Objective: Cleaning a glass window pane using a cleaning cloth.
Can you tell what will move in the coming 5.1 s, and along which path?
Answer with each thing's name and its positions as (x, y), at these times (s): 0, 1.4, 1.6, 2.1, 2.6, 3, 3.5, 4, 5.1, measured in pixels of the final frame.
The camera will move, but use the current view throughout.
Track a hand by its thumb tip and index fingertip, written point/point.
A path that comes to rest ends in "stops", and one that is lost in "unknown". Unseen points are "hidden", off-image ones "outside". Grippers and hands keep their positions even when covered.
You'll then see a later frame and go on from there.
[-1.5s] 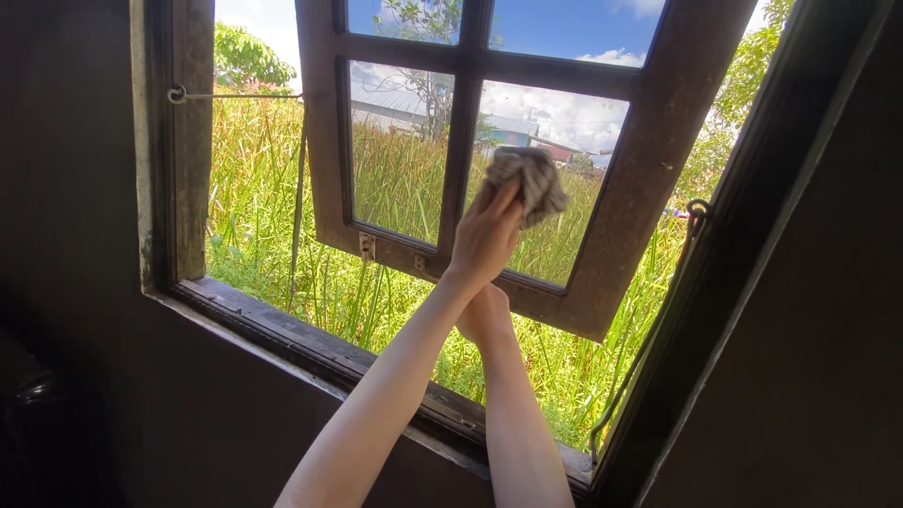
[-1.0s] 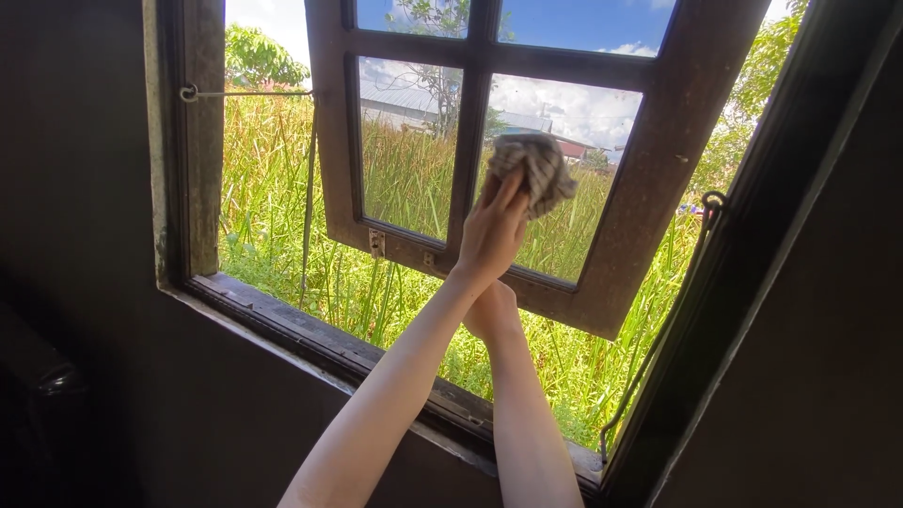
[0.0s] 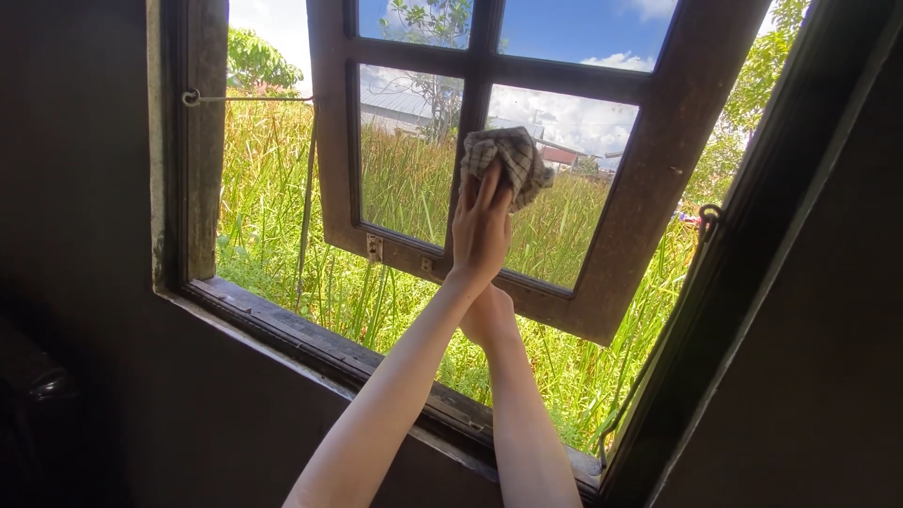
checkered cleaning cloth: (505, 167) (514, 170) (558, 211) (562, 219) (537, 191) (530, 188) (535, 195) (536, 203) (540, 207)
left hand: (506, 208)/(515, 181) (512, 211)/(522, 178) (532, 236)/(553, 215) (537, 243)/(556, 223) (512, 226)/(532, 206) (509, 226)/(525, 208) (515, 230)/(529, 210) (537, 229)/(526, 195) (527, 223)/(544, 172)
right hand: (453, 297)/(459, 284) (452, 300)/(457, 290) (453, 299)/(456, 288) (458, 292)/(464, 276) (488, 266)/(525, 248) (501, 260)/(553, 218) (530, 266)/(575, 222) (517, 245)/(544, 199) (526, 229)/(559, 200)

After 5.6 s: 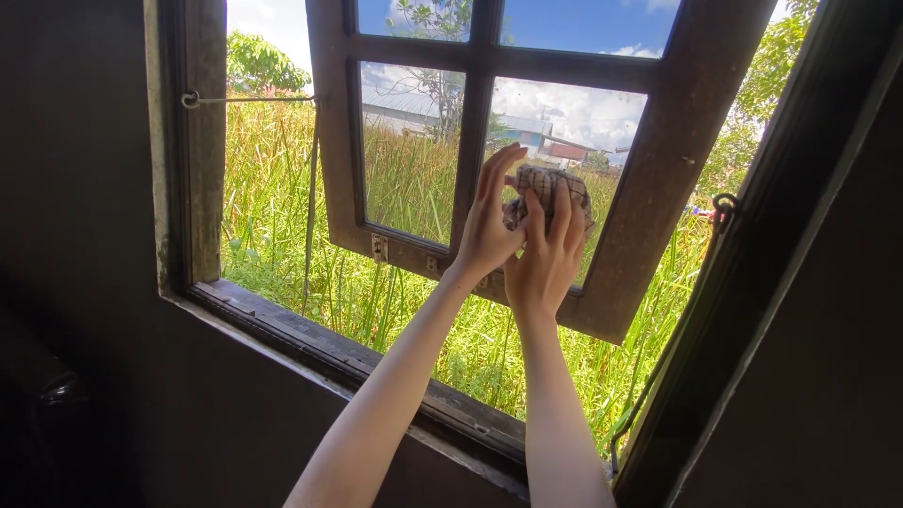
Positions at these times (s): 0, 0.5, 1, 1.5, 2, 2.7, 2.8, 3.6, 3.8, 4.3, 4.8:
checkered cleaning cloth: (550, 202) (547, 208) (572, 211) (546, 216) (563, 208) (549, 208) (571, 206) (567, 205) (554, 202) (568, 208) (565, 210)
left hand: (533, 209)/(524, 150) (529, 207)/(528, 169) (536, 215)/(542, 180) (537, 219)/(544, 186) (540, 222)/(546, 188) (537, 232)/(550, 197) (534, 229)/(541, 194) (529, 216)/(533, 197) (529, 216)/(531, 194) (522, 215)/(525, 190) (516, 212)/(523, 188)
right hand: (517, 231)/(534, 191) (516, 231)/(526, 193) (533, 230)/(548, 196) (506, 238)/(520, 203) (517, 232)/(534, 198) (510, 237)/(522, 201) (528, 229)/(538, 193) (530, 233)/(536, 198) (518, 231)/(527, 195) (528, 239)/(536, 195) (531, 238)/(538, 197)

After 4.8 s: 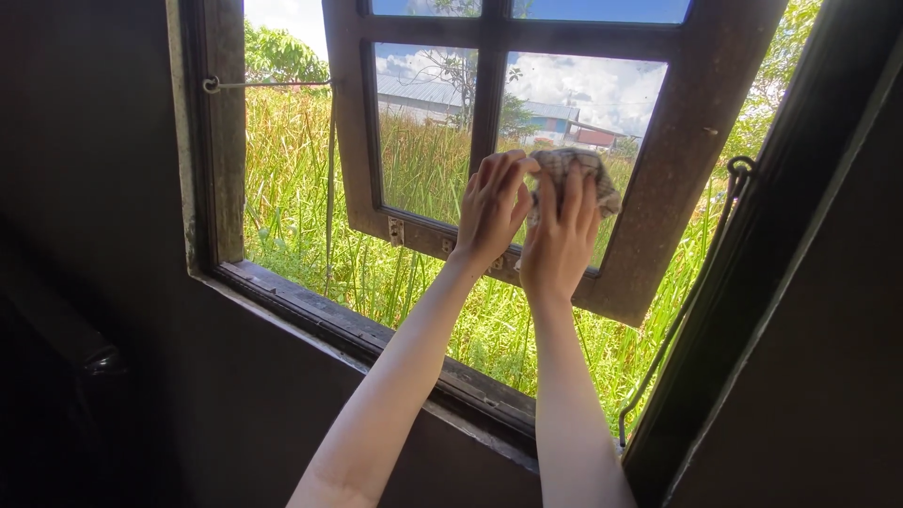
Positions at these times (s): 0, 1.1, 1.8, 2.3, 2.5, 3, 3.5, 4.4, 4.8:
checkered cleaning cloth: (574, 185) (563, 184) (565, 190) (555, 195) (569, 191) (582, 187) (562, 192) (548, 191) (545, 195)
left hand: (524, 189)/(531, 163) (522, 186)/(528, 143) (527, 186)/(526, 144) (525, 190)/(524, 148) (523, 189)/(519, 149) (509, 202)/(517, 152) (511, 201)/(518, 154) stops
right hand: (540, 215)/(546, 172) (538, 216)/(535, 177) (536, 211)/(540, 182) (532, 218)/(526, 186) (548, 216)/(543, 182) (549, 212)/(556, 174) (536, 214)/(537, 184) (528, 223)/(517, 191) (525, 223)/(514, 198)

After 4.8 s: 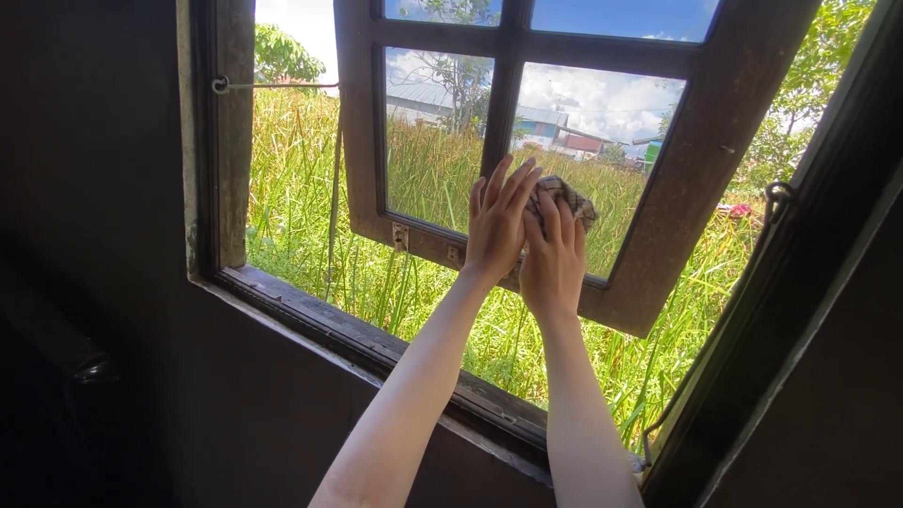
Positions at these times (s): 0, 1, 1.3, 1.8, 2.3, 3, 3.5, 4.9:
checkered cleaning cloth: (560, 207) (588, 203) (563, 205) (581, 204) (582, 202) (568, 199) (558, 204) (556, 201)
left hand: (526, 205)/(538, 168) (512, 205)/(535, 168) (521, 206)/(536, 168) (512, 196)/(513, 144) (521, 195)/(514, 143) (526, 197)/(519, 146) (520, 200)/(518, 146) (518, 199)/(525, 150)
right hand: (538, 235)/(529, 209) (556, 223)/(555, 194) (541, 234)/(535, 204) (554, 228)/(552, 195) (553, 225)/(554, 194) (544, 225)/(543, 195) (536, 231)/(529, 199) (534, 231)/(528, 198)

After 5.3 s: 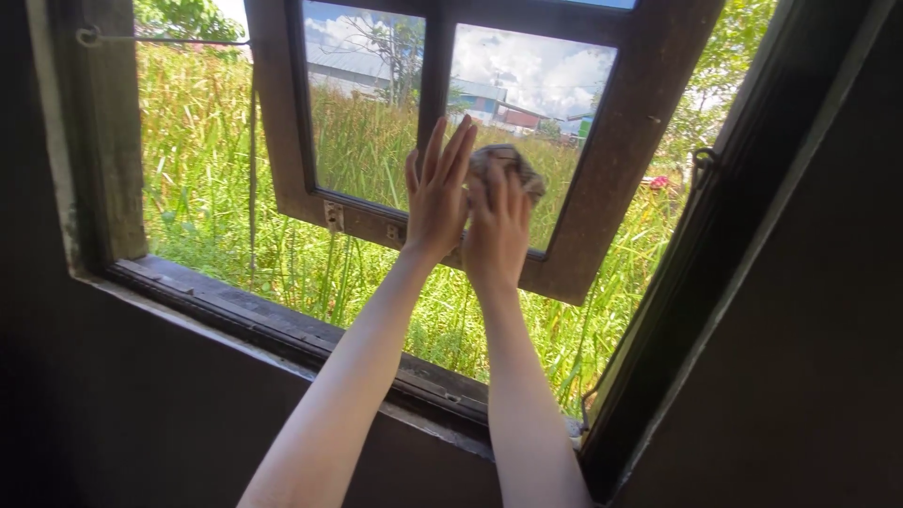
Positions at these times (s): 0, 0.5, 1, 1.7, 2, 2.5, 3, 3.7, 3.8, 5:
checkered cleaning cloth: (505, 175) (504, 173) (525, 175) (503, 186) (542, 181) (527, 184) (510, 177) (516, 175) (532, 174) (521, 165)
left hand: (454, 179)/(472, 124) (456, 170)/(472, 123) (488, 175)/(480, 128) (484, 176)/(481, 133) (483, 176)/(480, 133) (481, 175)/(479, 134) (485, 179)/(483, 135) (450, 179)/(455, 125) (451, 181)/(455, 125) (504, 215)/(511, 174)
right hand: (483, 201)/(479, 175) (480, 204)/(475, 174) (497, 205)/(494, 170) (479, 214)/(481, 176) (506, 204)/(516, 168) (495, 209)/(501, 169) (475, 212)/(481, 176) (493, 202)/(489, 172) (501, 198)/(502, 167) (505, 196)/(514, 185)

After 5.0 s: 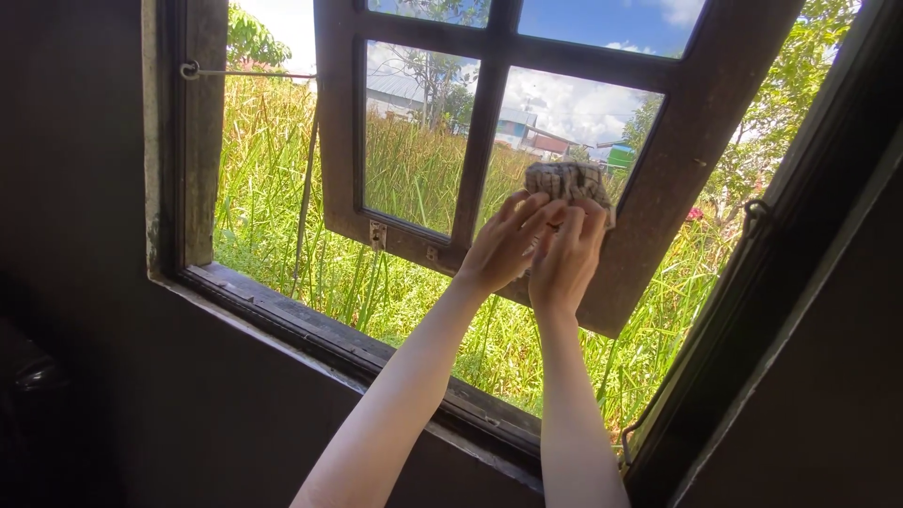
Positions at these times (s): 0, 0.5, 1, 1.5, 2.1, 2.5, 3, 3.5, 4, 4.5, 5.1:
checkered cleaning cloth: (569, 196) (560, 186) (588, 176) (526, 169) (527, 167) (572, 194) (583, 204) (584, 201) (587, 214) (591, 234) (585, 213)
left hand: (547, 242)/(558, 204) (548, 223)/(572, 197) (562, 218)/(590, 190) (525, 210)/(540, 172) (536, 216)/(540, 177) (532, 244)/(552, 206) (528, 232)/(548, 204) (551, 238)/(554, 200) (542, 243)/(564, 212) (548, 241)/(563, 207) (535, 245)/(551, 208)
right hand: (552, 225)/(562, 215) (584, 219)/(587, 207) (586, 227)/(597, 212) (527, 235)/(570, 192) (524, 225)/(561, 188) (518, 232)/(517, 194) (511, 230)/(543, 185) (509, 231)/(531, 182) stops

